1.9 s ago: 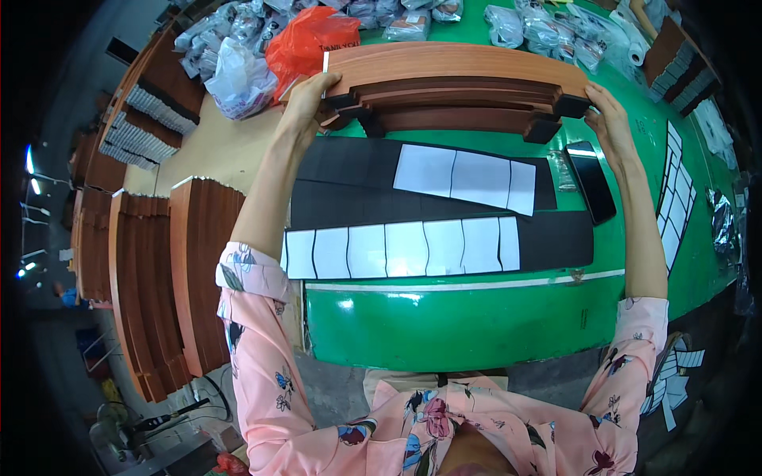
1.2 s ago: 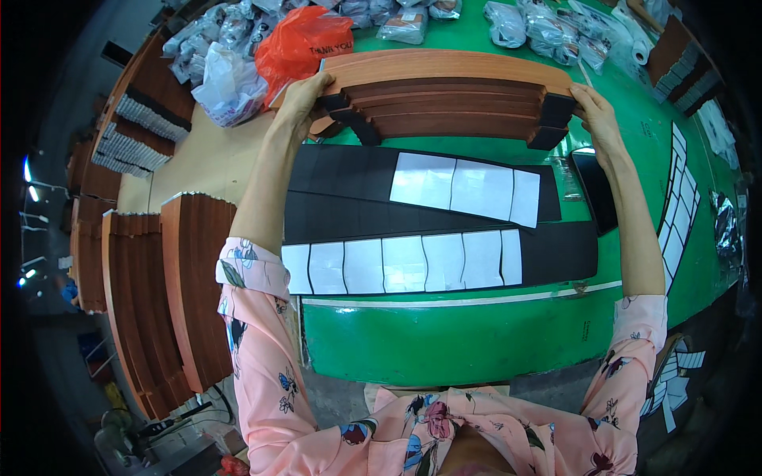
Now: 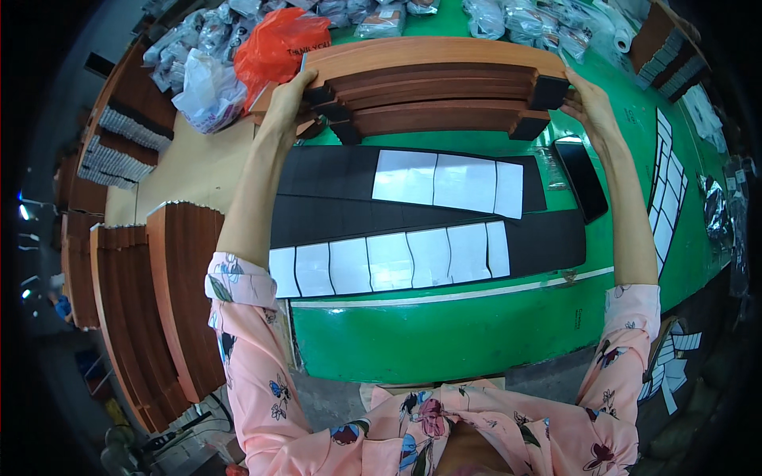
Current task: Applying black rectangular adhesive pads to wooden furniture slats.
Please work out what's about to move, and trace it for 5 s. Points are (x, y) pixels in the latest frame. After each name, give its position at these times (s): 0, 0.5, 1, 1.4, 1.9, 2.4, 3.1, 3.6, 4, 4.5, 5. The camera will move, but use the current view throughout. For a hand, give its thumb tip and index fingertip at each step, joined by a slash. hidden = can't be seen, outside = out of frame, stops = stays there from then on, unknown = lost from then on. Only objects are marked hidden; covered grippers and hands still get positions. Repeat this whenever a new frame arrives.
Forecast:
plain wooden slat: (102, 324) (102, 324) (102, 324) (102, 324) (102, 324) (102, 324) (110, 319) (82, 277) (343, 269) (462, 314) (464, 316)
left hand: (313, 72)/(320, 86) (311, 77)/(318, 91) (303, 79)/(310, 92) (306, 78)/(316, 91) (262, 122)/(270, 110) (298, 361)/(293, 350) (135, 360)/(116, 356) (113, 358)/(90, 348) (378, 377)/(348, 337) (377, 343)/(337, 319) (372, 338)/(356, 319)
right hand: (566, 69)/(556, 78) (558, 75)/(551, 85) (548, 74)/(544, 83) (558, 77)/(546, 88) (599, 125)/(587, 118) (496, 293)/(496, 273) (501, 322)/(494, 311) (460, 346)/(451, 339) (379, 419)/(388, 356) (467, 350)/(474, 334) (469, 345)/(472, 324)

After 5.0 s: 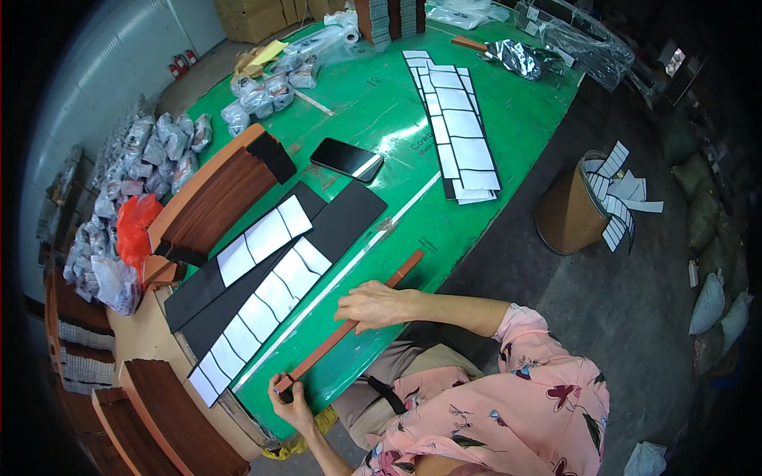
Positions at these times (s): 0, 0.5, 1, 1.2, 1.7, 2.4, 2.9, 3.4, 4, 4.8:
left hand: (297, 382)/(277, 375) (296, 383)/(282, 381) (294, 389)/(287, 376) (288, 392)/(289, 375) (284, 387)/(285, 371) (277, 386)/(277, 370) (277, 388)/(282, 375) (278, 389)/(282, 376) (280, 387)/(280, 371) (291, 391)/(293, 378)
right hand: (358, 336)/(344, 319) (355, 328)/(350, 317) (358, 325)/(347, 316) (358, 323)/(343, 312) (354, 317)/(338, 302) (348, 319)/(333, 306) (350, 320)/(333, 308) (350, 319)/(333, 308) (349, 320)/(334, 309) (358, 321)/(339, 309)

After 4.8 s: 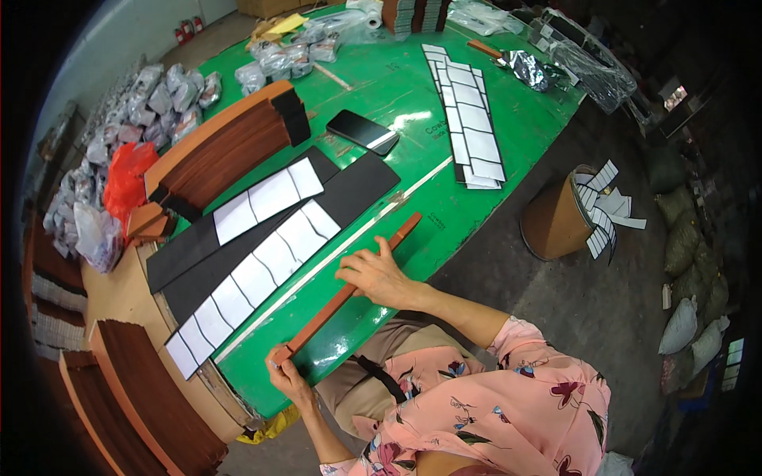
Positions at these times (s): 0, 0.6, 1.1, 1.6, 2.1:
plain wooden slat: (350, 288) (351, 289) (378, 306) (367, 300) (351, 301)
left hand: (282, 361)/(282, 349) (306, 349)/(292, 344) (333, 367)/(316, 359) (318, 373)/(306, 358) (288, 390)/(260, 365)
right hand: (356, 291)/(340, 276) (426, 230)/(431, 212) (442, 242)/(446, 227) (429, 247)/(431, 234) (410, 252)/(415, 236)

